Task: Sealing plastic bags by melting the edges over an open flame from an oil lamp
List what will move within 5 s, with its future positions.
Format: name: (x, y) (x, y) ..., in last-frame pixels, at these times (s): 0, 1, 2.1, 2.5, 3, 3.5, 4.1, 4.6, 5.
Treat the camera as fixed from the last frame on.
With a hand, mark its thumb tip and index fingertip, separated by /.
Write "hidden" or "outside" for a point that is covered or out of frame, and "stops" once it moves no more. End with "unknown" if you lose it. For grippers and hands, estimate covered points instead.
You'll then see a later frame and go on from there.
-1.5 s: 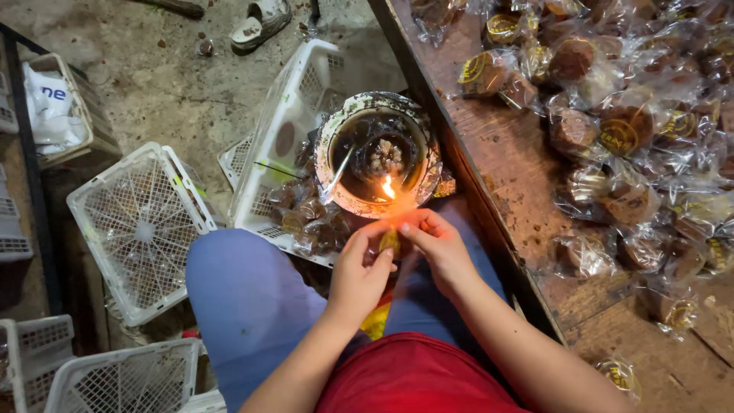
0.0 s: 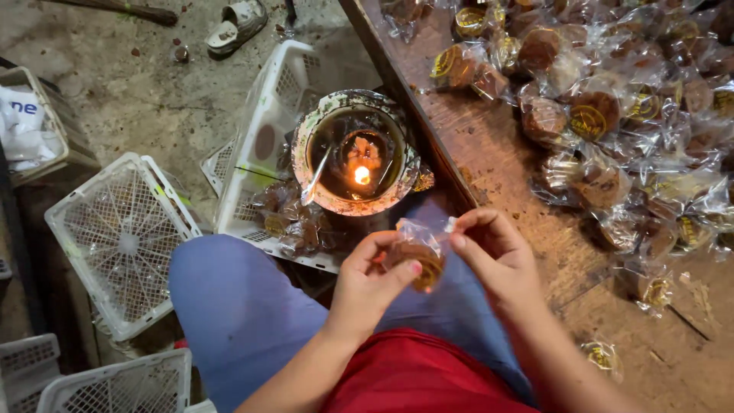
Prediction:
bagged brown sugar cake: (414, 259) (373, 213) hidden hidden hidden hidden hidden hidden hidden
bagged brown sugar cake: (544, 119) (544, 119) (544, 119) (571, 105) (392, 231) (394, 229) (376, 262) (374, 215) (368, 230)
left hand: (418, 267)/(405, 241) (383, 226)/(364, 203) (368, 315)/(371, 309) (369, 286)/(373, 264) (400, 253)/(364, 209) (401, 259)/(386, 220) (362, 225)/(372, 227) (319, 204)/(315, 189) (383, 233)/(369, 214)
right hand: (455, 240)/(461, 229) (380, 198)/(390, 203) (489, 154)/(498, 178) (575, 110)/(586, 101) (419, 241)/(419, 226) (403, 243)/(402, 195) (409, 224)/(414, 228) (379, 203)/(383, 205) (379, 219)/(378, 220)

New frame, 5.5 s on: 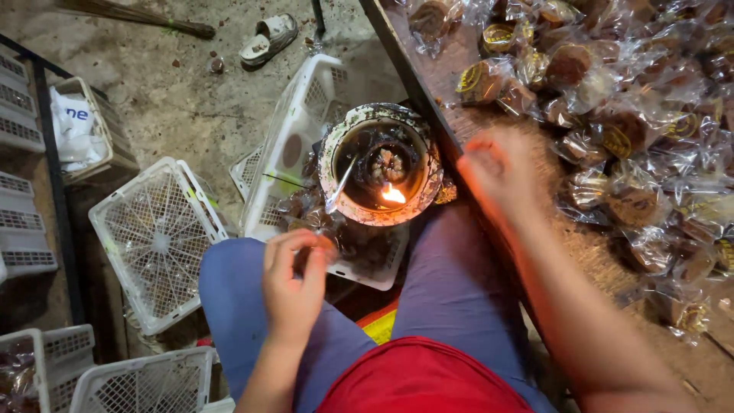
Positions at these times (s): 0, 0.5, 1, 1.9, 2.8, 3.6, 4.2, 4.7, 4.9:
bagged brown sugar cake: (517, 99) (518, 102) (592, 157) (419, 288) (388, 237) (406, 266) hidden hidden hidden
bagged brown sugar cake: (622, 135) (622, 135) (622, 135) (622, 135) (622, 135) (622, 135) (627, 137) (421, 273) (407, 277)
left hand: (321, 249)/(314, 243) (333, 252)/(326, 233) (377, 258)/(382, 248) (399, 271)/(401, 274) (394, 257)/(387, 239) (344, 286)/(346, 266) (357, 278)/(341, 250) (434, 266)/(433, 262) (415, 250)/(409, 247)
right hand: (462, 159)/(468, 147) (524, 115)/(528, 91) (633, 158)/(611, 149) (401, 313)/(401, 257) (389, 228)/(397, 222) (407, 266)/(408, 239) (614, 114)/(651, 95) (432, 253)/(437, 254) (411, 251)/(414, 244)

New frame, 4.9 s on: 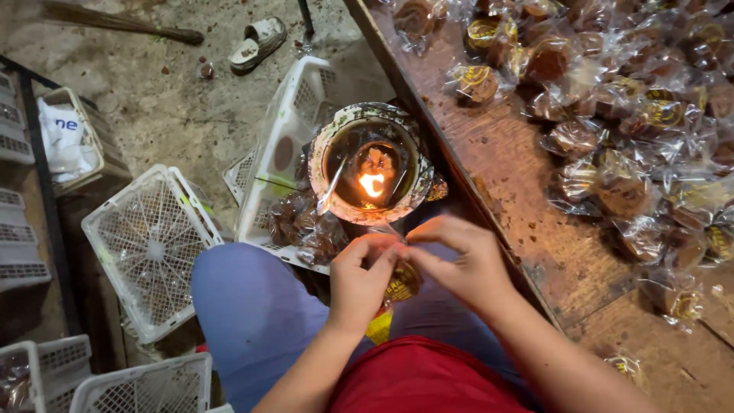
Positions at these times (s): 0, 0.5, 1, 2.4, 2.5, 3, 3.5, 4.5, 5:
bagged brown sugar cake: (399, 275) (385, 227) (399, 233) hidden hidden hidden hidden hidden hidden
bagged brown sugar cake: (576, 181) (576, 181) (576, 181) (480, 246) (422, 266) (403, 275) (389, 274) (384, 234) (376, 244)
left hand: (406, 248)/(401, 245) (389, 236)/(372, 208) (396, 250)/(409, 241) (448, 315)/(422, 245) (432, 276)/(430, 245) (407, 278)/(407, 258) (405, 286)/(402, 259) (359, 233)/(352, 213) (388, 255)/(364, 237)
right hand: (401, 250)/(405, 242) (391, 208)/(398, 212) (408, 218)/(419, 213) (487, 227)/(471, 226) (449, 247)/(435, 250) (425, 241)/(434, 246) (410, 304)/(409, 289) (380, 229)/(379, 219) (386, 253)/(385, 254)

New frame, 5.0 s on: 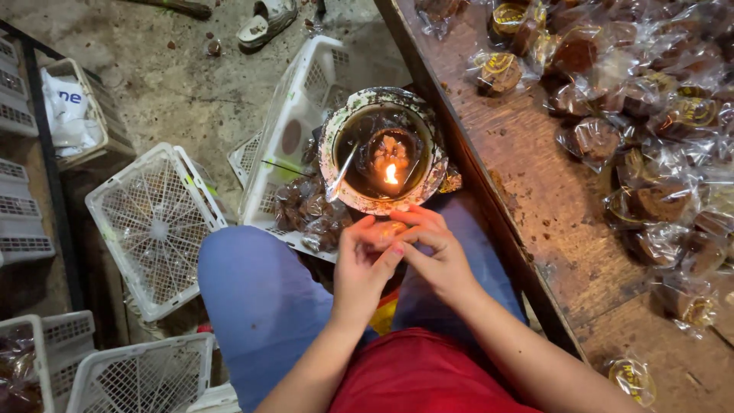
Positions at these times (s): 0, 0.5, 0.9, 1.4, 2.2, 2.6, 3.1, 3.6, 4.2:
bagged brown sugar cake: (387, 235) (362, 252) hidden hidden hidden hidden hidden hidden hidden
bagged brown sugar cake: (594, 139) (594, 139) (560, 165) (409, 283) (382, 238) (314, 236) hidden hidden hidden
bagged brown sugar cake: (499, 72) (499, 72) (499, 72) (499, 72) (499, 72) (499, 72) (479, 139) (403, 269) (399, 270)
left hand: (398, 247)/(373, 228) (349, 266)/(356, 257) (375, 264)/(377, 250) (378, 230)/(395, 250) (383, 238)/(373, 240) (329, 257)/(315, 236) (362, 258)/(363, 236) (420, 289)/(418, 261) (409, 257)/(408, 255)
right hand: (396, 245)/(395, 246) (510, 173)/(506, 192) (535, 164)/(554, 134) (398, 287)/(391, 255) (389, 240)/(388, 253) (546, 88)/(547, 85) (528, 109)/(518, 115) (431, 294)/(422, 269) (427, 220)/(426, 225)

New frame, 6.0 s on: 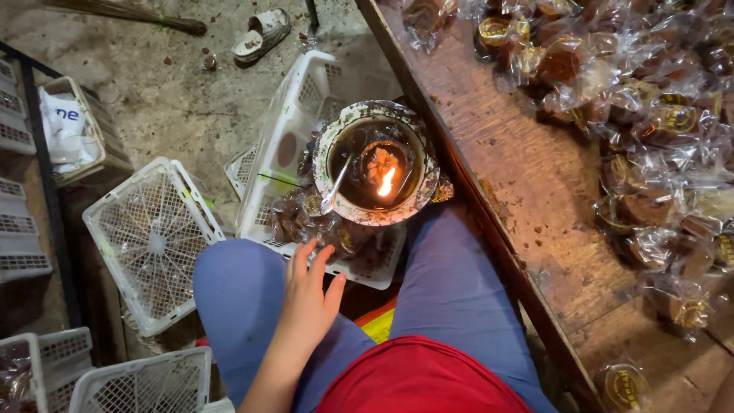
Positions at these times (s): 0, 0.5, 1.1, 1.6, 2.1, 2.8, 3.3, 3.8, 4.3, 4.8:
bagged brown sugar cake: hidden hidden (540, 256) (423, 304) (390, 227) (431, 281) hidden hidden hidden hidden
bagged brown sugar cake: hidden hidden hidden (546, 255) (546, 255) (546, 255) (543, 265) (431, 274) (384, 249) (383, 250)
left hand: (340, 275)/(331, 249) (346, 278)/(335, 250) (368, 295)/(363, 265) (427, 285)/(416, 284) (377, 243)/(353, 222) (424, 301)/(429, 294) (367, 296)/(373, 276) (407, 267)/(404, 258) (371, 252)/(353, 228) (389, 257)/(381, 236)

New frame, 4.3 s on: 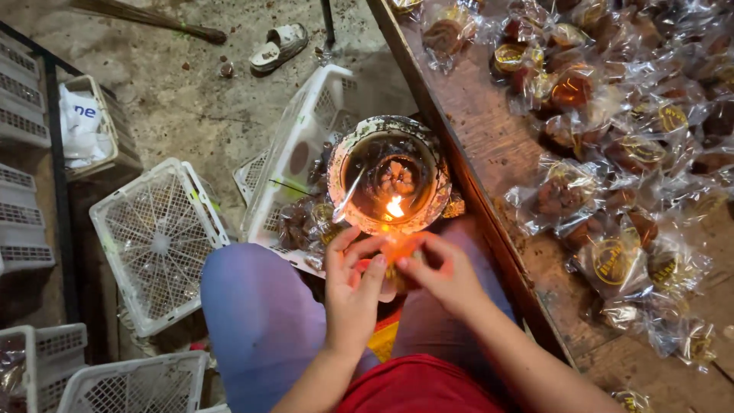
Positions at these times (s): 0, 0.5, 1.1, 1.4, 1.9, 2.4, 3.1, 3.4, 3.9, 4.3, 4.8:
bagged brown sugar cake: (611, 260) (611, 260) (611, 260) (611, 260) (589, 260) (518, 330) (416, 296) (408, 242) (397, 267) hidden hidden
bagged brown sugar cake: (559, 195) (559, 195) (559, 195) (559, 195) (559, 195) (559, 195) (559, 195) (559, 195) (559, 195) (545, 191) (460, 272)
left hand: (383, 260)/(366, 236) (397, 268)/(390, 246) (429, 322)/(444, 310) (363, 315)/(370, 283) (383, 324)/(385, 280) (459, 324)/(472, 304) (400, 249)/(402, 244) (376, 243)/(366, 229) (391, 271)/(385, 259) (356, 282)/(341, 258) (450, 302)/(430, 258)
right hand: (401, 260)/(403, 253) (399, 252)/(409, 242) (446, 248)/(437, 248) (627, 254)/(638, 242) (569, 236)/(585, 217) (519, 300)/(519, 280) (407, 290)/(411, 285) (409, 231)/(412, 236) (404, 276)/(407, 285) (546, 226)/(529, 206) (482, 239)/(476, 241)

